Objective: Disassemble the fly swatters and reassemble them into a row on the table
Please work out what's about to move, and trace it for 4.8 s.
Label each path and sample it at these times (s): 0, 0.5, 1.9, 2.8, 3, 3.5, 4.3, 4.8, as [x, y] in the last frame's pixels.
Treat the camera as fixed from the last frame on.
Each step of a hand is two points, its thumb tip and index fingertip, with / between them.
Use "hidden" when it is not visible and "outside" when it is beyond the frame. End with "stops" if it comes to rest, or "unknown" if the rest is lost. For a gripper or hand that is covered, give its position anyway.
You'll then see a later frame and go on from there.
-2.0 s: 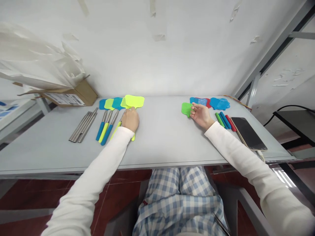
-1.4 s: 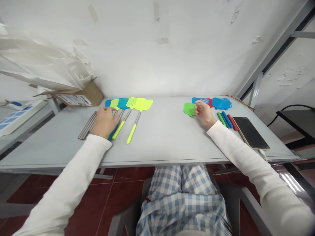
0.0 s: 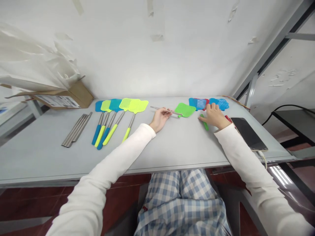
green swatter head: [185, 110] [185, 110] [185, 110] [184, 108] [188, 106] [192, 99] stops
green handle grip: [204, 122] [186, 113] [189, 113] [169, 127] [168, 128] [167, 136] [166, 138] [164, 139]
telescopic metal rod: [166, 111] [165, 111] [167, 110] [170, 110] [169, 111] [177, 116] [179, 118] [178, 120]
left hand: [168, 110]/[165, 109] [164, 110]/[162, 108] [170, 110]/[169, 109] [173, 107]/[174, 116] [172, 109]/[174, 117] [180, 117]/[178, 126] [183, 121]/[179, 130] [183, 119]/[176, 128]
right hand: [200, 117]/[205, 110] [185, 114]/[186, 114] [186, 114]/[185, 112] [183, 114]/[192, 107] [185, 113]/[196, 103] [194, 104]/[196, 103] [194, 104]/[194, 102] [193, 105]/[193, 100]

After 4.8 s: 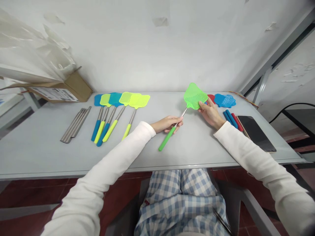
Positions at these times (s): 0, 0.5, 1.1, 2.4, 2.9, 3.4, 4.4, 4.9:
green swatter head: [195, 96] [198, 94] [195, 99] [196, 97] [168, 93] [146, 101] [137, 99] [140, 100]
green handle grip: [167, 139] [167, 138] [166, 141] [166, 143] [168, 145] [150, 147] [124, 138] [127, 132]
telescopic metal rod: [181, 117] [183, 117] [182, 120] [181, 119] [168, 116] [148, 118] [133, 115] [135, 115]
left hand: [187, 117]/[179, 126] [189, 118]/[179, 127] [190, 118]/[179, 128] [186, 116]/[179, 128] [173, 113]/[174, 117] [151, 116]/[148, 119] [137, 114]/[137, 106] [90, 118]/[86, 116]
right hand: [198, 102]/[198, 96] [199, 99]/[196, 97] [190, 104]/[188, 104] [190, 105]/[187, 105] [187, 105]/[180, 110] [185, 112]/[184, 113] [185, 113]/[184, 116] [185, 114]/[184, 116]

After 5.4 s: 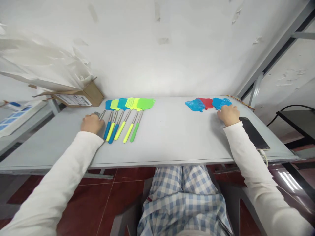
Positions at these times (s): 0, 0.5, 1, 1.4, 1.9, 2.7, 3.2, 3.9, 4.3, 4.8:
telescopic metal rod: [101, 116] [121, 95] [168, 108] [167, 108] [171, 109] [177, 113] [178, 114] [183, 119] stops
blue handle grip: [218, 113] [212, 104] [190, 112] [190, 113] [187, 117] [166, 131] [169, 134] [169, 138] [167, 137] [166, 136]
blue swatter head: [195, 105] [195, 105] [195, 105] [195, 105] [195, 105] [193, 102] [194, 98] stops
left hand: [105, 121]/[103, 122] [121, 96]/[120, 95] [166, 104]/[162, 105] [166, 105]/[162, 106] [177, 110]/[173, 109] [177, 111]/[180, 115] [180, 114]/[182, 117] [184, 120]/[184, 123] stops
right hand: [222, 112]/[222, 110] [212, 107]/[211, 102] [189, 113]/[187, 106] [189, 115]/[187, 107] [184, 118]/[182, 112] [189, 110]/[199, 98] [194, 104]/[195, 103] [192, 103]/[192, 102] stops

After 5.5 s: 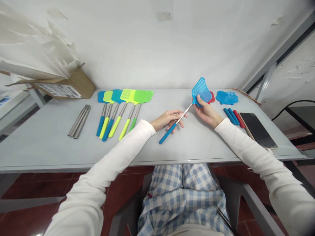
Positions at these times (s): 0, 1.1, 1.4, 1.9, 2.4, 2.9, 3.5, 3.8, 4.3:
blue handle grip: [167, 134] [164, 130] stops
blue swatter head: [201, 92] [201, 92] [202, 92] [202, 91] [204, 91] [201, 93] [201, 91] [200, 91] [193, 89]
left hand: [185, 114]/[187, 117] [185, 113]/[186, 115] [184, 112]/[185, 115] [184, 111]/[186, 114] [184, 111]/[186, 114] [185, 112]/[187, 114] [185, 111]/[187, 114] [184, 110]/[186, 113] [181, 108]/[182, 113]
right hand: [196, 95]/[198, 96] [196, 95]/[198, 98] [196, 96]/[198, 97] [195, 96]/[198, 98] [196, 98]/[197, 99] [193, 100]/[195, 101] [192, 100]/[193, 103] [192, 100]/[193, 102] [190, 98]/[186, 107]

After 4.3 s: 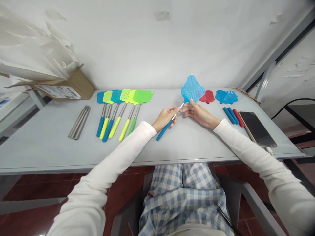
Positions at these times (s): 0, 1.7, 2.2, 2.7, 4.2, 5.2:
telescopic metal rod: [178, 111] [150, 110] stops
blue handle grip: [164, 130] [147, 120] stops
blue swatter head: [192, 89] [153, 96] stops
telescopic metal rod: hidden [88, 115] [108, 88] [167, 101] [170, 103] [176, 102]
blue handle grip: [229, 115] hidden [215, 111] [196, 108] [193, 109] [176, 124]
left hand: [181, 108]/[182, 112] [93, 122]/[89, 121] [111, 92]/[110, 90] [167, 97]/[166, 100] [174, 102]/[170, 102] [179, 103]/[178, 110]
right hand: [190, 98]/[186, 107] [220, 107]/[218, 106] [216, 110]/[216, 109] [193, 110]/[192, 108] [187, 110]/[185, 108] [218, 98]/[229, 95]

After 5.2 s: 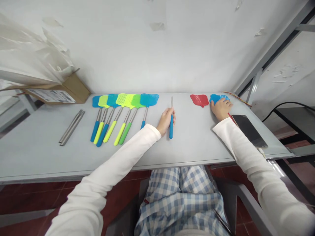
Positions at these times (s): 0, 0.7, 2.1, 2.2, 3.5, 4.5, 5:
telescopic metal rod: [172, 106] [171, 105] [183, 113] stops
blue handle grip: [171, 127] [172, 126] [168, 133] [168, 133] [168, 133] [167, 133] [166, 136]
blue swatter head: [219, 99] [223, 97] [199, 92] [199, 92] [198, 94] [198, 93] [196, 94]
left hand: [174, 107]/[173, 114] [174, 105]/[175, 112] [183, 113]/[185, 119] stops
right hand: [212, 102]/[222, 99] [219, 98]/[234, 93] [198, 96]/[200, 96] [198, 96]/[200, 96] [198, 97]/[199, 98] [198, 98]/[199, 98] [194, 100]/[196, 98]

